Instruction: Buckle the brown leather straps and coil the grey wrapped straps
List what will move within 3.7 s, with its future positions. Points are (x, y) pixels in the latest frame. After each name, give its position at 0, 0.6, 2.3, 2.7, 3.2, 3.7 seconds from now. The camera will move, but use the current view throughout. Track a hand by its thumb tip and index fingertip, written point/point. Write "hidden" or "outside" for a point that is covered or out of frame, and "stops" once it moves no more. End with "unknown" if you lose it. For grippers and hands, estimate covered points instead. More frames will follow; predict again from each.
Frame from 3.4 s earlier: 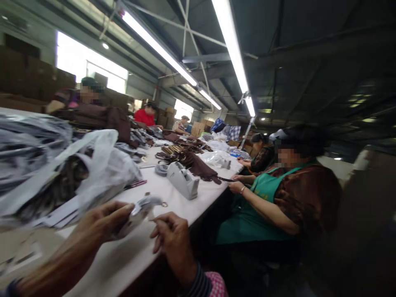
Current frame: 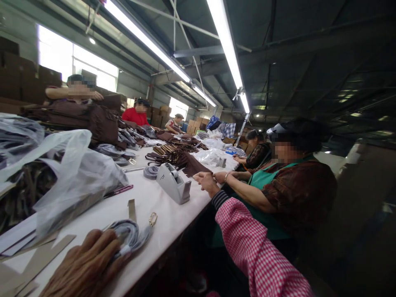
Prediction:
grey plastic-wrapped strap: (129, 235) (125, 234) hidden (121, 234) (114, 240) (120, 232)
right hand: (192, 176)/(194, 179) (185, 177)/(187, 179) (189, 183)/(189, 187) (179, 204)/(184, 208) (124, 225)/(131, 232) (120, 229)/(130, 237)

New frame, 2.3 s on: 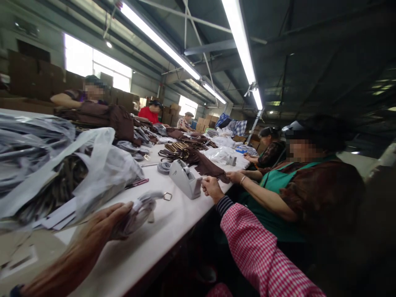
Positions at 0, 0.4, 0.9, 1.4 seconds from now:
right hand: (200, 179)/(200, 183) (191, 198)/(196, 202) (145, 212)/(150, 219) (141, 215)/(149, 223)

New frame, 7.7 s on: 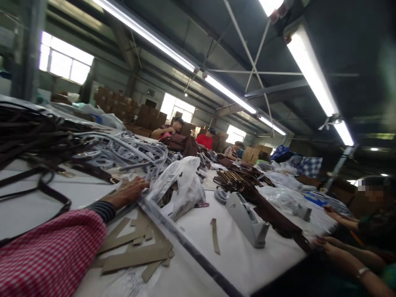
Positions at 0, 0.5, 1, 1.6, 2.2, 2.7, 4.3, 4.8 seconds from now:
grey plastic-wrapped strap: (183, 241) (192, 245) (222, 267) (245, 286) (256, 269) (249, 281) hidden (269, 280)
left hand: (141, 186)/(146, 188) (146, 175)/(139, 183) (230, 208)/(203, 214) (233, 272)/(218, 273) (230, 254)/(216, 256) outside unknown

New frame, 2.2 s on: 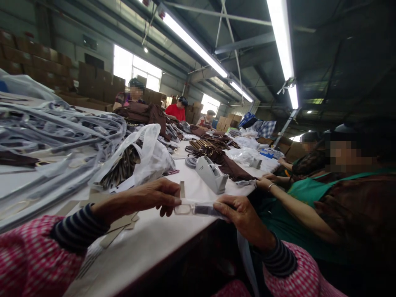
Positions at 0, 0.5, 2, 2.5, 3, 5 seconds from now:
grey plastic-wrapped strap: (207, 210) (201, 219) hidden (215, 214) (213, 228) (176, 194)
left hand: (185, 205)/(174, 210) (202, 231)/(193, 236) unknown
right hand: (213, 203)/(220, 219) (200, 213)/(206, 227) outside/(251, 267) (212, 236)/(200, 254) (226, 222)/(223, 216) (196, 223)/(190, 218)

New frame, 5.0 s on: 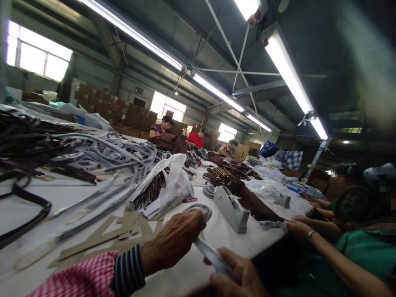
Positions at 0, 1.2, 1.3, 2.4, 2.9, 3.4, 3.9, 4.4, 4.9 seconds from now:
grey plastic-wrapped strap: (199, 223) (207, 222) (207, 227) (202, 259) (200, 256) (194, 247) (186, 242) (190, 237) (189, 236)
left hand: (207, 223)/(201, 231) (209, 237)/(207, 244) (206, 243)/(206, 249) (205, 281)/(194, 268) (183, 266)/(193, 270) (185, 260)/(206, 254) (182, 257)/(197, 246) (187, 243)/(188, 249) (187, 247)/(188, 248)
right hand: (218, 258)/(210, 253) (202, 261)/(178, 285) (206, 257)/(185, 288) (215, 260)/(215, 256) (207, 256)/(202, 252) (197, 263)/(197, 252) (194, 254)/(194, 246) (195, 257)/(191, 239) (194, 248)/(189, 240)

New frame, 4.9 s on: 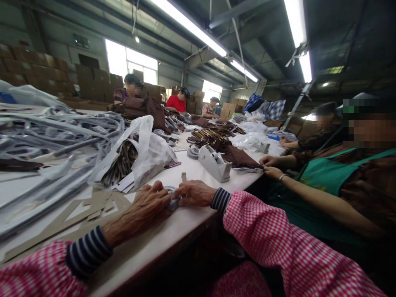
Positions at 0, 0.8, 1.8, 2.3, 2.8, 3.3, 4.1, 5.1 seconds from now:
grey plastic-wrapped strap: (171, 198) (169, 196) (170, 201) (172, 199) (168, 192) (161, 185) (147, 172) (156, 181)
tan paper strip: (184, 177) (184, 177) (184, 177) (184, 177) (184, 177) (180, 181) (169, 175) (164, 184)
left hand: (169, 208)/(171, 208) (172, 207)/(167, 209) (174, 215)/(164, 215) (178, 215)/(174, 209) (168, 198)/(159, 203) unknown
right hand: (179, 206)/(173, 200) (174, 205)/(174, 206) (178, 209)/(177, 209) (174, 210)/(175, 205) (186, 169)/(187, 169) (183, 172)/(185, 164) (179, 176)/(188, 176) (168, 183)/(175, 185)

